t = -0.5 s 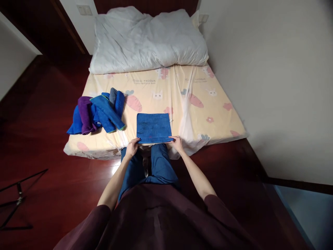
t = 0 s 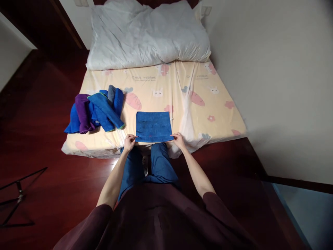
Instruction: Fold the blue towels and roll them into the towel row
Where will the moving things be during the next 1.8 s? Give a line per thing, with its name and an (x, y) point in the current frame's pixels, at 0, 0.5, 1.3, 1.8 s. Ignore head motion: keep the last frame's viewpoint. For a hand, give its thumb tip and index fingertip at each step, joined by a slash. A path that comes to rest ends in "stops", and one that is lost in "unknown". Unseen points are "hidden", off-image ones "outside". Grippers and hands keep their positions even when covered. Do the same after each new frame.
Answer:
left hand: (137, 138)/(137, 138) (136, 133)/(136, 135) (142, 138)/(143, 131) (140, 136)/(144, 128)
right hand: (172, 138)/(170, 137) (171, 130)/(172, 134) (168, 136)/(167, 130) (168, 135)/(164, 128)

